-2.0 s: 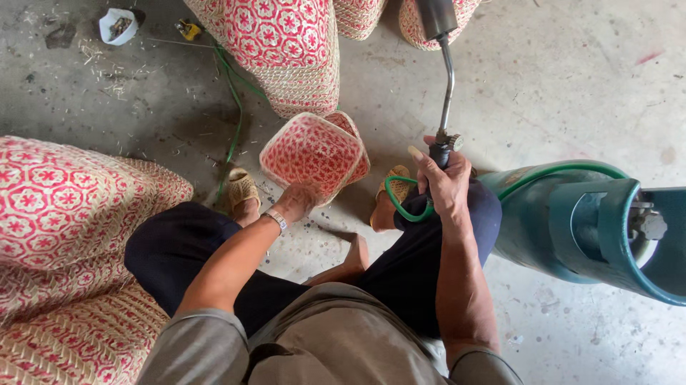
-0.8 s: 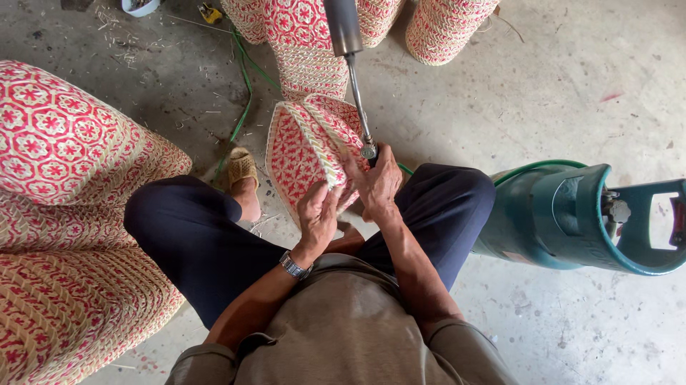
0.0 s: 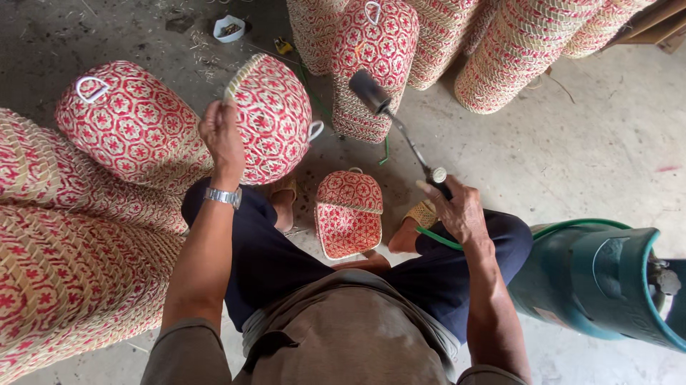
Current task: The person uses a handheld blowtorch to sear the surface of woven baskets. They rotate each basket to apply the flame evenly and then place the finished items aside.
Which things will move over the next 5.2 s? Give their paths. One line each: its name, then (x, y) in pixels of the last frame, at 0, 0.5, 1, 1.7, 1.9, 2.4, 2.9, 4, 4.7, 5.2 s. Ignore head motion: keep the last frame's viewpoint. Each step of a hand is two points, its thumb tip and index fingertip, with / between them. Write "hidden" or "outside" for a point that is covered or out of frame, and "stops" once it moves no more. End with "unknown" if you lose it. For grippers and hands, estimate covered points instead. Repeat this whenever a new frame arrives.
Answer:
handheld gas blowtorch: (405, 137) (368, 158) (371, 149) (390, 128) (388, 130) (376, 149) (393, 114) (386, 129) (381, 123) (356, 128)
red patterned woven basket: (266, 120) (244, 100) (238, 85) (234, 95) (234, 96) (239, 89) (260, 115) (261, 113) (282, 114) (283, 114)
left hand: (227, 99)/(238, 104) (172, 93)/(175, 94) (148, 89)/(165, 76) (131, 83)/(164, 65) (135, 75)/(162, 67) (158, 67)/(160, 95) (197, 78)/(194, 106) (205, 87)/(215, 104) (246, 113)/(259, 111) (264, 124)/(272, 112)
right hand: (423, 188)/(431, 180) (402, 199)/(410, 190) (408, 194)/(417, 192) (423, 175)/(435, 189) (425, 176)/(437, 190) (424, 186)/(435, 198) (432, 158)/(446, 178) (420, 170)/(427, 173) (410, 159)/(422, 161) (401, 165)/(409, 158)

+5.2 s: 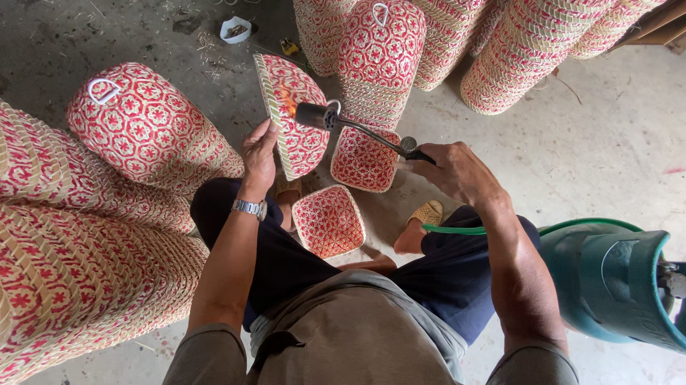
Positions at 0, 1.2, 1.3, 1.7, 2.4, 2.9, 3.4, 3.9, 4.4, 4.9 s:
handheld gas blowtorch: (364, 129) (382, 157) (383, 147) (391, 142) (417, 126) (408, 126) (394, 114) (401, 104) (401, 92) (361, 63)
red patterned woven basket: (292, 115) (263, 102) (261, 98) (265, 99) (277, 122) (280, 116) (294, 119) (257, 85) (254, 74) (290, 92)
left hand: (273, 126)/(280, 114) (210, 127)/(220, 118) (209, 129)/(220, 120) (210, 128)/(217, 121) (200, 89)/(213, 81) (232, 83)/(236, 78) (270, 97)/(274, 90) (290, 124)/(291, 112) (295, 152)/(305, 140) (319, 174)/(326, 162)
right hand: (410, 166)/(417, 159) (415, 189)/(425, 190) (417, 185)/(428, 190) (429, 176)/(436, 188) (457, 166)/(469, 188) (443, 165)/(450, 169) (434, 153)/(447, 163) (434, 150)/(442, 150) (431, 138)/(444, 142) (393, 107)/(410, 106)

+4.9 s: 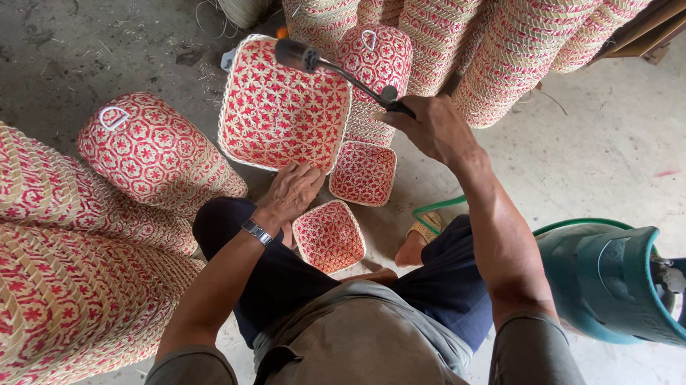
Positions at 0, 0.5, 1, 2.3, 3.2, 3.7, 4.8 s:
handheld gas blowtorch: (349, 78) (412, 101) (389, 108) (323, 165) (331, 137) (367, 138) (356, 136)
red patterned woven basket: (284, 107) (275, 112) (315, 139) (309, 143) (295, 146) (291, 141) (288, 124)
left hand: (314, 184)/(320, 173) (326, 170)/(332, 156) (368, 189)/(372, 181) (276, 172)/(274, 161) (271, 173)/(262, 160) (265, 174)/(258, 161) (278, 174)/(272, 163)
right hand: (381, 118)/(397, 116) (398, 163)/(406, 172) (372, 165)/(379, 175) (362, 196)/(363, 187) (355, 172)/(365, 175) (391, 169)/(401, 174) (379, 171)/(390, 177)

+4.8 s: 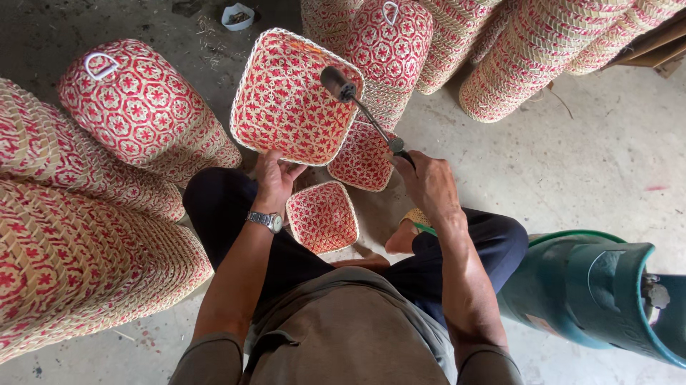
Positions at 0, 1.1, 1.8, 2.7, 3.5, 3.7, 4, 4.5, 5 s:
handheld gas blowtorch: (370, 118) (396, 110) (377, 143) (393, 96) (365, 128) (372, 115) (368, 129) (364, 137) (394, 122)
red patterned woven basket: (295, 98) (278, 83) (279, 72) (281, 88) (310, 88) (320, 87) (333, 89) (339, 93) (332, 103)
left hand: (281, 151)/(275, 139) (269, 142)/(261, 129) (278, 129)/(271, 117) (281, 144)/(275, 134) (296, 147)/(281, 135) (300, 148)/(290, 136) (304, 145)/(299, 138) (306, 142)/(310, 135) (302, 149)/(304, 143)
right hand: (391, 157)/(401, 163) (418, 151)/(425, 155) (413, 175)/(418, 172) (416, 143)/(425, 146) (391, 158)/(404, 162) (395, 155)/(406, 160) (392, 162)/(401, 164) (401, 169)/(405, 168) (408, 159)/(421, 167)

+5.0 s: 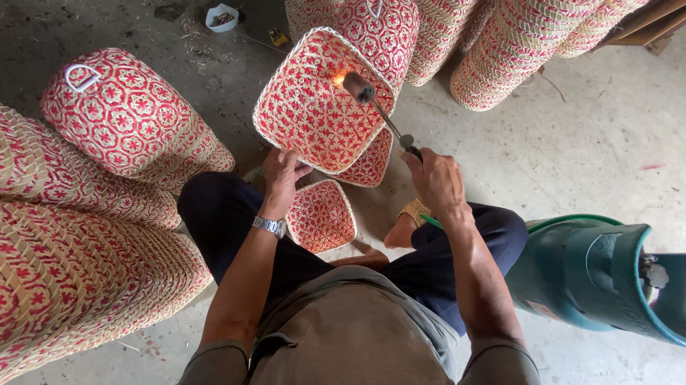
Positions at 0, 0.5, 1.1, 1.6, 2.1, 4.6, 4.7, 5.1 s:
handheld gas blowtorch: (387, 119) (390, 127) (408, 104) (447, 86) (438, 100) (431, 110) stops
red patterned woven basket: (324, 102) (310, 104) (330, 116) (357, 114) (352, 149) hidden (128, 108) (133, 111)
left hand: (295, 149)/(298, 143) (290, 148)/(292, 148) (300, 154)/(290, 142) (290, 167)/(288, 129) (294, 172)/(313, 156) unknown
right hand: (402, 156)/(416, 163) (408, 168)/(422, 176) (408, 157)/(430, 169) (424, 141)/(429, 154) (416, 165)/(420, 172) (412, 169)/(418, 168) stops

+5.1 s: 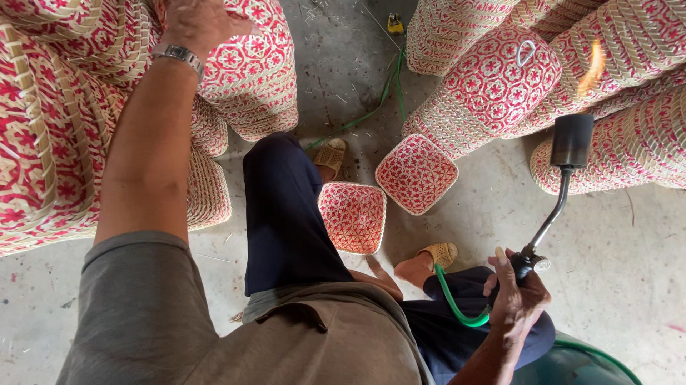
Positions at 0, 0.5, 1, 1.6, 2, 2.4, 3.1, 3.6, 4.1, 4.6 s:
handheld gas blowtorch: (558, 209) (604, 217) (616, 226) (590, 205) (583, 198) (589, 207) (438, 192) (432, 200) (433, 193) (425, 183)
red patterned woven basket: (352, 217) (352, 217) (357, 209) (360, 230) (360, 240) (373, 231) (417, 139) (416, 125) (397, 106) (381, 108)
left hand: (257, 32)/outside (329, 71)/(326, 44) (369, 211)/(371, 184) (367, 208)/(373, 185) (363, 212)/(363, 200) (366, 210)/(362, 207) (383, 166)/(380, 155) (379, 163)/(369, 138) (361, 152)/(352, 133) (349, 156)/(346, 148)
right hand: (501, 252)/(504, 251) (536, 253)/(531, 252) (554, 248)/(542, 252) (546, 231)/(538, 230) (542, 228)/(533, 227) (543, 237)/(528, 243) (449, 250)/(453, 242) (434, 282)/(434, 241) (439, 241)/(443, 234) (429, 224)/(435, 218)

